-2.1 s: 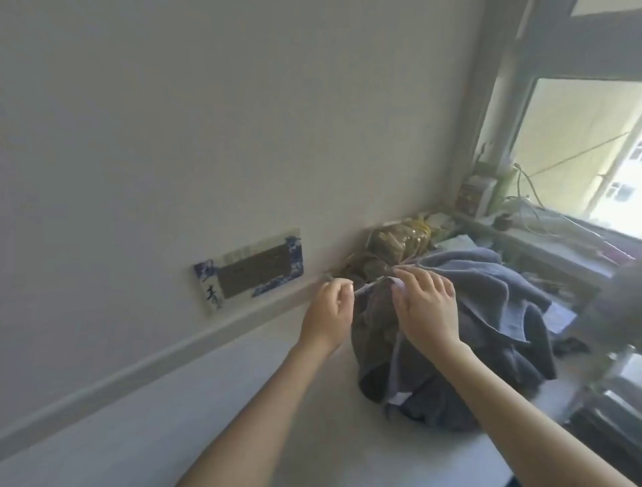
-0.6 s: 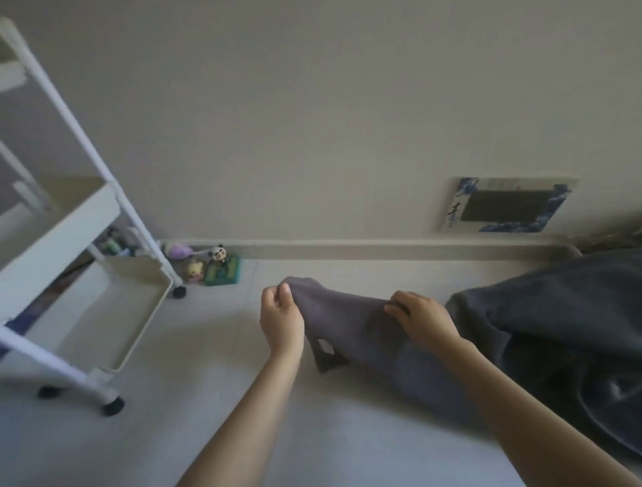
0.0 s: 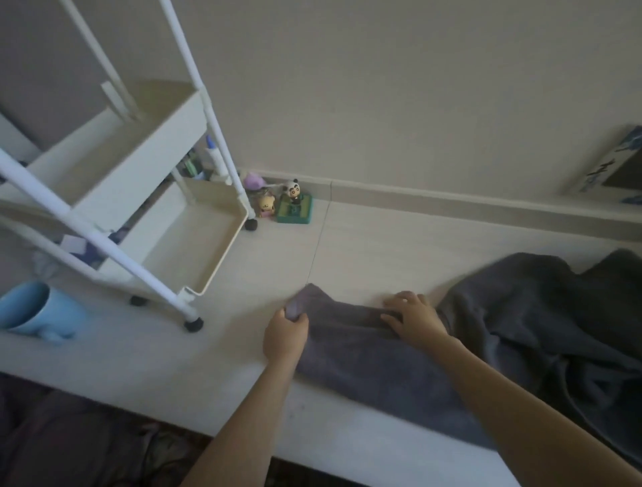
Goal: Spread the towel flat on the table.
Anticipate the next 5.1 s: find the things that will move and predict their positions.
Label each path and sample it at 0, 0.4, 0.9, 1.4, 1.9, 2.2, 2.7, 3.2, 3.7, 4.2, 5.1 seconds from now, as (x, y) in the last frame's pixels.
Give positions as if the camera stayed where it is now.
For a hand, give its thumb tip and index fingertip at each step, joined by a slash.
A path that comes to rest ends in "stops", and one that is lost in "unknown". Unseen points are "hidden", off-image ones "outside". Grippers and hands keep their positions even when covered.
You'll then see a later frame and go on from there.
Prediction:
dark gray towel: (471, 351) (467, 349) (435, 349) (440, 308) (549, 256) (450, 287) (390, 308) (395, 317) (396, 336) (390, 333) (397, 325)
left hand: (303, 311)/(291, 315) (317, 281)/(311, 305) (310, 220)/(317, 223) (267, 131)/(272, 135) (174, 9)/(184, 18) (197, 102)/(203, 107) (272, 224)/(275, 229) (325, 272)/(315, 257) (284, 283)/(273, 264) (383, 315)/(377, 287) (560, 319)/(545, 310)
right hand: (383, 314)/(386, 302) (381, 307)/(389, 307) (378, 273)/(382, 295) (491, 195)/(509, 216) outside (606, 93)/(609, 128) (414, 213)/(420, 221) (375, 268)/(385, 248) (339, 283)/(347, 262) (471, 313)/(477, 299) (568, 359)/(560, 348)

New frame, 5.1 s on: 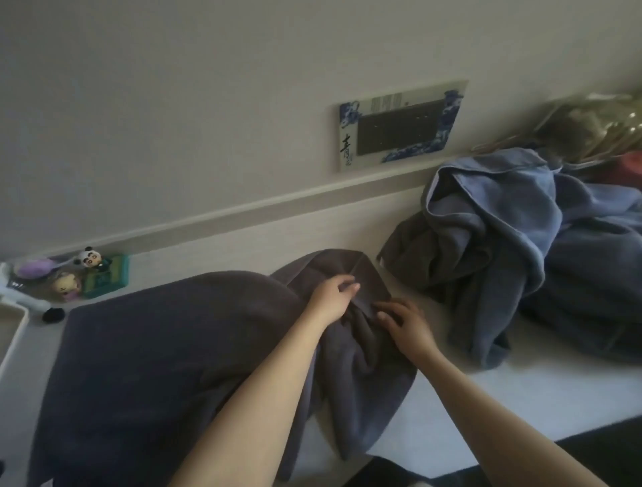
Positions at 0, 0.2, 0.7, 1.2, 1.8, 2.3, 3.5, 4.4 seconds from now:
dark gray towel: (221, 356) (223, 357) (253, 357) (261, 352) (514, 326) (599, 301) (232, 361) (236, 359)
left hand: (358, 285)/(354, 279) (369, 266)/(367, 261) (349, 219)/(344, 198) (314, 169)/(314, 152) (532, 19)/(535, 20) (601, 7)/(629, 19) (97, 310)/(108, 313) (111, 311)/(107, 308)
right hand: (378, 315)/(375, 306) (387, 318)/(395, 296) (342, 317)/(373, 281) (384, 323)/(397, 325) outside outside (137, 314)/(141, 299) (177, 285)/(195, 283)

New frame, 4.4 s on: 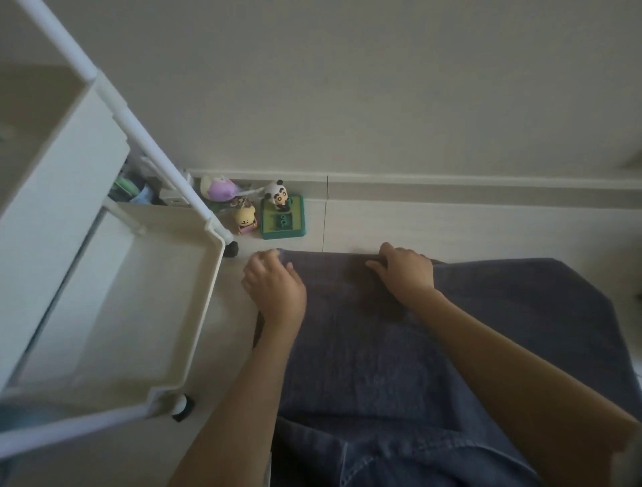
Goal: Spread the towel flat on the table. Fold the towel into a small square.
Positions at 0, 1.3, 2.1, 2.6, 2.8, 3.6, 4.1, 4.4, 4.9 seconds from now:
dark gray towel: (421, 362) (425, 363) (429, 349) (425, 347) (425, 347) (462, 372) (462, 389) (462, 386) (447, 375)
left hand: (293, 266)/(285, 259) (416, 290)/(391, 259) (463, 283)/(439, 250) (485, 337)/(473, 296) (457, 346)/(432, 306) (320, 430)/(285, 404) (272, 450)/(256, 419) (269, 460)/(257, 421) (394, 447)/(371, 395)
right hand: (369, 256)/(386, 257) (551, 252)/(565, 254) (521, 254)/(520, 243) (521, 323)/(521, 292) (533, 325)/(540, 293) (441, 415)/(431, 404) (423, 431)/(433, 410) (418, 452)/(434, 404) (499, 450)/(515, 406)

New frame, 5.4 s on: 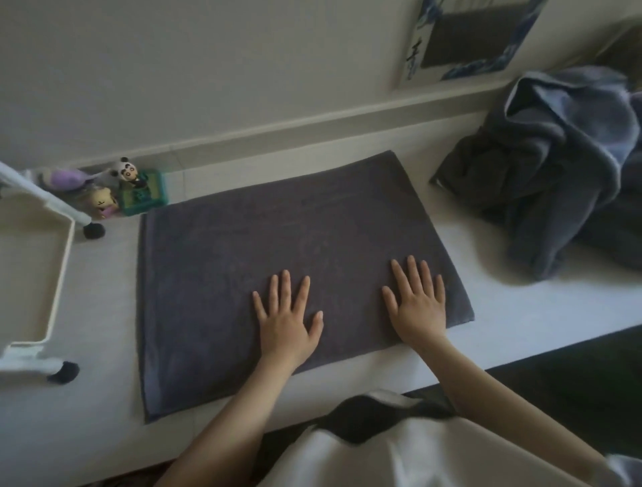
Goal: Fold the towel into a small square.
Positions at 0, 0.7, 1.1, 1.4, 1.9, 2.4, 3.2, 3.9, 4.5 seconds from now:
dark gray towel: (291, 276) (298, 264) (272, 260) (280, 262) (274, 266) (272, 268) (312, 281) (325, 260) (333, 253)
left hand: (316, 316)/(300, 284) (285, 304)/(263, 278) (281, 302)/(255, 283) (260, 295)/(261, 279) (208, 343)/(219, 334) (215, 354)/(222, 357) (294, 323)/(279, 329) (304, 254)/(297, 247) (293, 238)/(284, 234)
right hand: (384, 285)/(395, 258) (354, 282)/(371, 253) (338, 232)/(339, 207) (290, 288)/(291, 278) (231, 410)/(230, 368) (236, 360)/(242, 350) (350, 330)/(357, 331) (333, 265)/(364, 251) (391, 260)/(393, 250)

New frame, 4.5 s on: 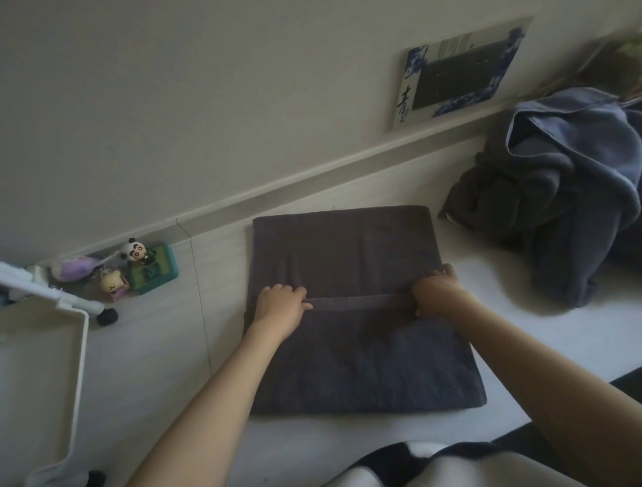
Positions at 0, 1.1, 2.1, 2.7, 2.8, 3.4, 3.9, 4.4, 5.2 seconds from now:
dark gray towel: (353, 306) (351, 312) (349, 329) (360, 341) (353, 331) (347, 313) (348, 314) (351, 315) (418, 308)
left hand: (310, 297)/(299, 292) (305, 340)/(288, 314) (337, 409)/(333, 400) (322, 315)/(322, 318) (319, 289)/(318, 294) (335, 301)/(324, 278) (280, 305)/(261, 291) (271, 307)/(258, 320) (427, 257)/(392, 248)
right hand: (414, 306)/(414, 293) (406, 334)/(411, 301) (391, 392)/(391, 386) (383, 299)/(391, 304) (373, 276)/(378, 278) (348, 296)/(348, 278) (379, 283)/(383, 256) (330, 298)/(337, 276) (464, 278)/(443, 286)

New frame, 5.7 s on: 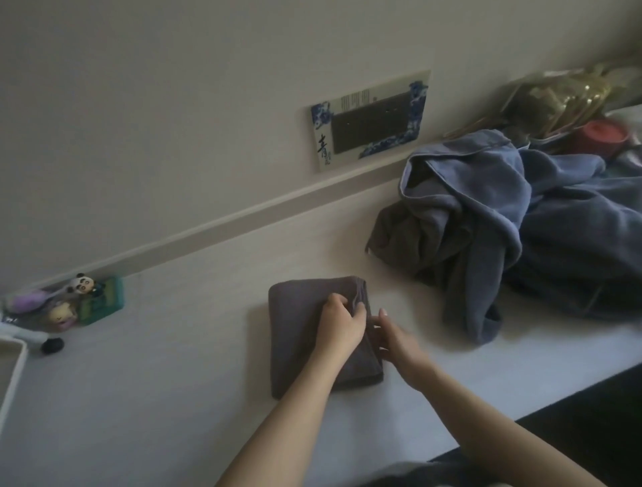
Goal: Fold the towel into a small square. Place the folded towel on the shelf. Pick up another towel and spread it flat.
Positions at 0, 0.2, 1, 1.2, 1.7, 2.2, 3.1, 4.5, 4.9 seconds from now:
dark gray towel: (321, 334) (323, 332) (312, 330) (312, 334) (235, 381) outside outside outside hidden
left hand: (360, 303)/(349, 301) (322, 308)/(322, 297) (328, 322)/(315, 296) (306, 324)/(293, 302) (231, 369)/(241, 376) outside/(31, 428) outside (120, 312)/(136, 308) (338, 269)/(344, 275)
right hand: (376, 309)/(357, 322) (344, 331)/(357, 308) (337, 327)/(348, 295) (338, 332)/(353, 298) (273, 354)/(291, 348) (53, 423)/(64, 347) outside (177, 288)/(167, 286) (402, 273)/(392, 268)

